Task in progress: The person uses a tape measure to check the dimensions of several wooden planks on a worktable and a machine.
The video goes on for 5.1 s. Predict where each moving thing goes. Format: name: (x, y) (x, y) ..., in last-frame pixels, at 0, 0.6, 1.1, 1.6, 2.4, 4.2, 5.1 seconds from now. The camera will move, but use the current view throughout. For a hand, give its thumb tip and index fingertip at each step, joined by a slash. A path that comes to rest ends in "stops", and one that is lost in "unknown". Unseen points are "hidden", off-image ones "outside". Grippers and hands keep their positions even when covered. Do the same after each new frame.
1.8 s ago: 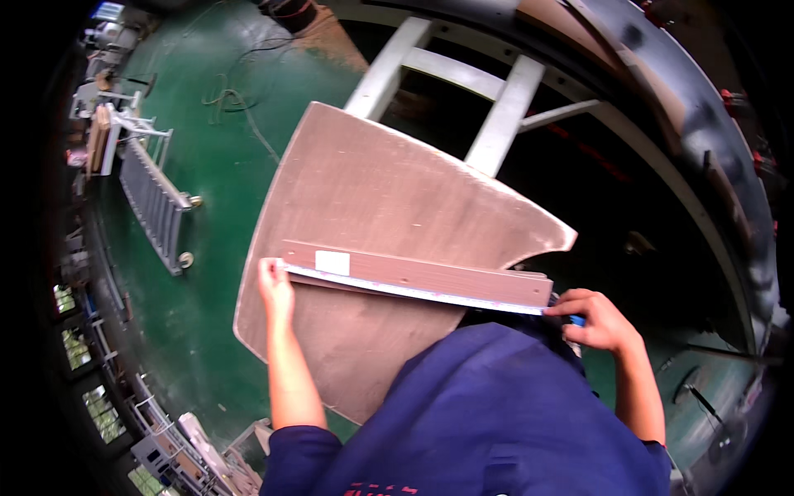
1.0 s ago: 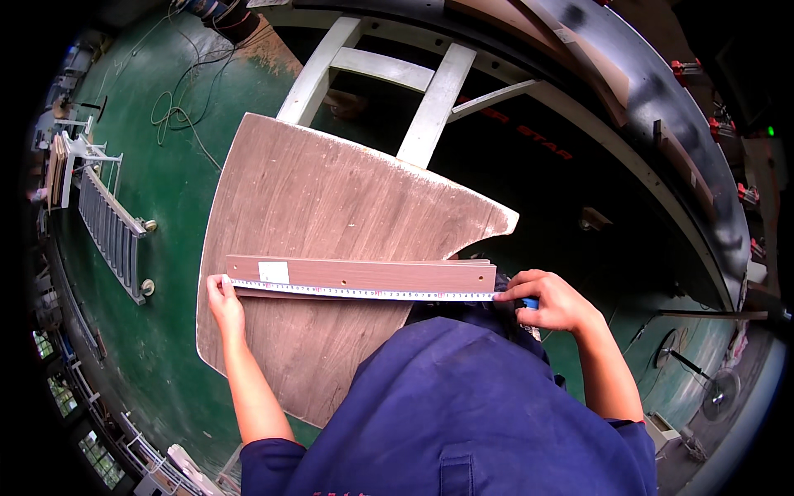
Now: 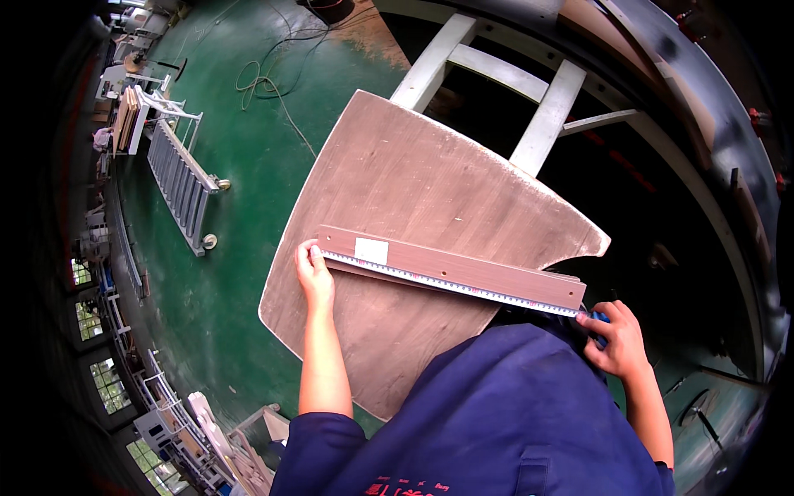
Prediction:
blue tape measure: (599, 325) (597, 323) (597, 322) (598, 323) (598, 326) (611, 314) (609, 315)
right hand: (593, 342)/(582, 321) (591, 342)/(583, 319) (592, 343)/(585, 319) (590, 343)/(583, 320) (588, 341)/(580, 321) (609, 328)/(591, 314) (613, 325)/(593, 313)

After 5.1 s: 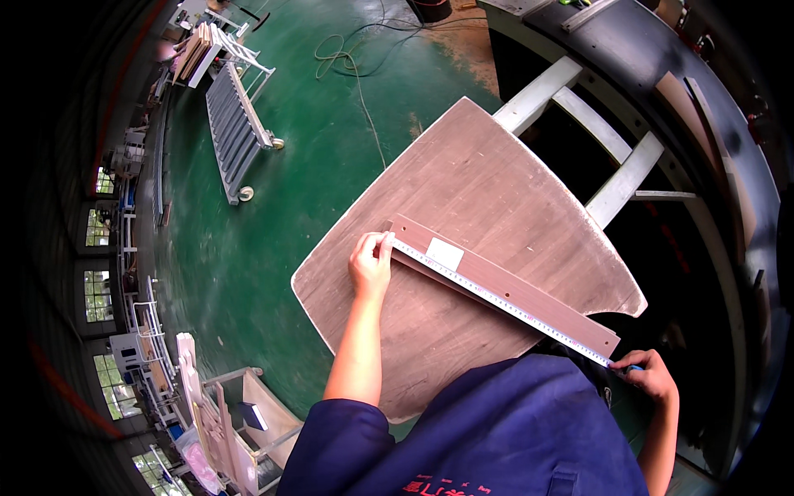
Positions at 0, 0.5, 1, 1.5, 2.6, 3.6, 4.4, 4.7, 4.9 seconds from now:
left hand: (388, 235)/(385, 238) (390, 249)/(388, 233) (395, 243)/(389, 234) (384, 241)/(379, 232) (374, 235)/(372, 230) (382, 238)/(380, 233) (384, 241)/(380, 233) (380, 239)/(376, 233) (370, 239)/(368, 232)
right hand: (628, 382)/(614, 367) (629, 382)/(615, 366) (624, 389)/(617, 367) (614, 393)/(611, 370) (617, 390)/(608, 369) (628, 384)/(611, 368) (629, 384)/(613, 368) (627, 382)/(612, 367) (623, 379)/(608, 367)

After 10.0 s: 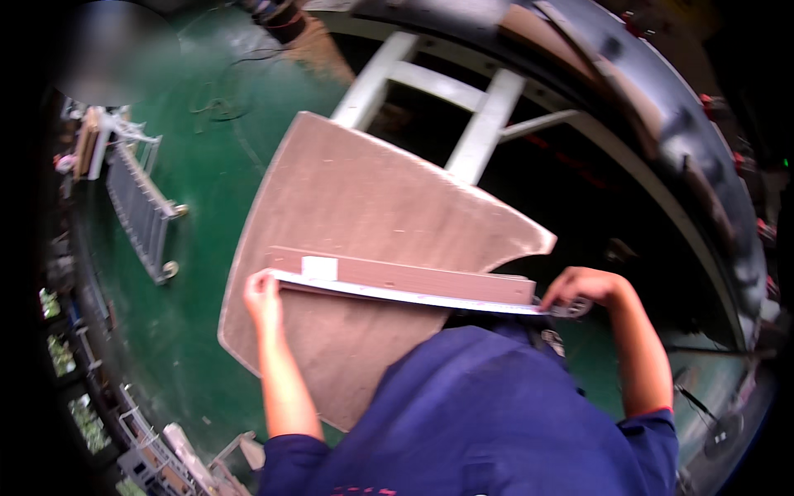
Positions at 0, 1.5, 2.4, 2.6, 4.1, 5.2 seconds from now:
blue tape measure: (569, 306) (569, 306) (471, 294) (442, 300) (497, 275) (486, 349)
brown wooden plank with white label: (396, 279) (396, 279) (396, 279) (396, 279) (355, 343) (364, 342)
brown wooden plank with white label: hidden hidden hidden hidden (374, 280) (406, 273)
left hand: (270, 274)/(270, 270) (268, 272)/(268, 271) (275, 269)/(273, 267) (291, 278)/(286, 272) (355, 353)/(349, 326) (403, 303)/(374, 282)
right hand: (566, 307)/(542, 308) (561, 306)/(540, 309) (460, 316)/(464, 271) (435, 321)/(434, 278) (486, 291)/(485, 249) (474, 357)/(482, 323)

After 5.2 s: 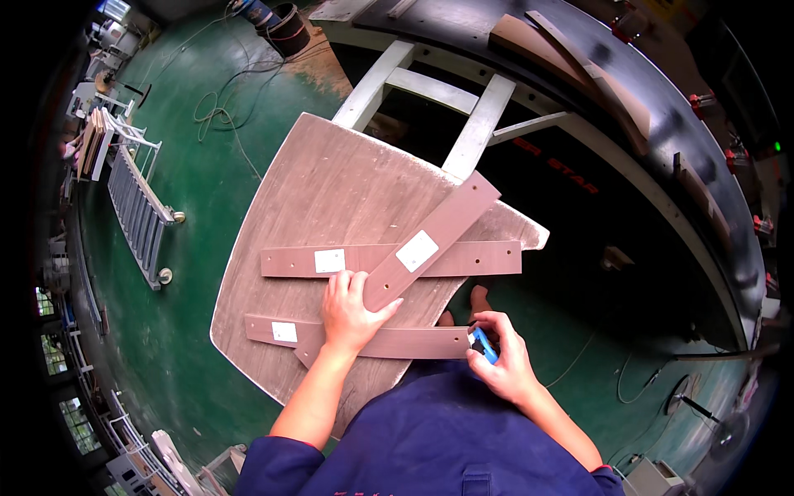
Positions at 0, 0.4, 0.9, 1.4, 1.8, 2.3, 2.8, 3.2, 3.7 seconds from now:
blue tape measure: (483, 345) (478, 344) (458, 349) (478, 345) (480, 344) (482, 343) (484, 343) (465, 344) (474, 309)
left hand: (397, 301)/(367, 278) (406, 302)/(381, 285) (450, 312)/(444, 290) (460, 302)/(451, 267) (458, 296)/(446, 261) (453, 305)/(445, 296) (465, 312)/(463, 304) (457, 324)/(456, 327) (398, 235)/(395, 245)
right hand: (470, 354)/(478, 318) (464, 353)/(472, 317) (445, 361)/(453, 319) (462, 354)/(474, 315) (464, 353)/(476, 314) (466, 353)/(479, 315) (468, 352)/(483, 314) (450, 353)/(461, 310) (458, 317)/(457, 288)

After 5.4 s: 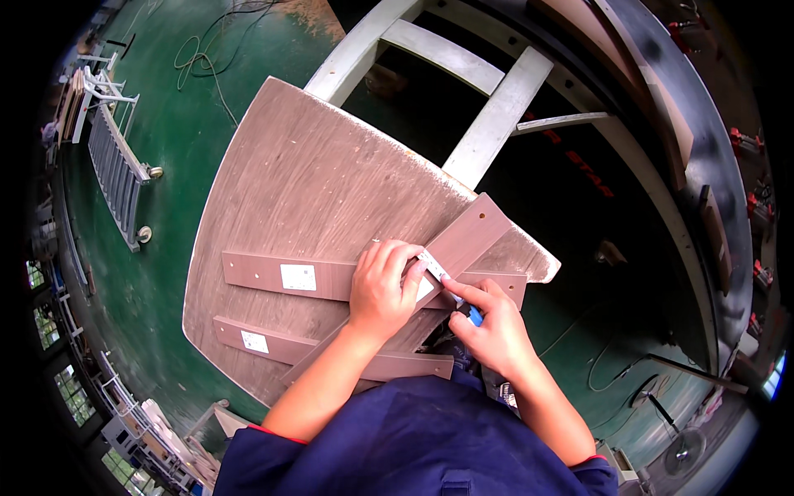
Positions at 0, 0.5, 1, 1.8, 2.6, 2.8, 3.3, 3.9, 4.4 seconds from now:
left hand: (421, 262)/(416, 252) (424, 271)/(423, 261) (424, 274)/(426, 257) (417, 272)/(425, 258) (428, 296)/(425, 260) (427, 295)/(424, 261) unknown
right hand: (456, 318)/(449, 281) (458, 315)/(446, 281) (461, 311)/(445, 281) (471, 327)/(456, 295) stops

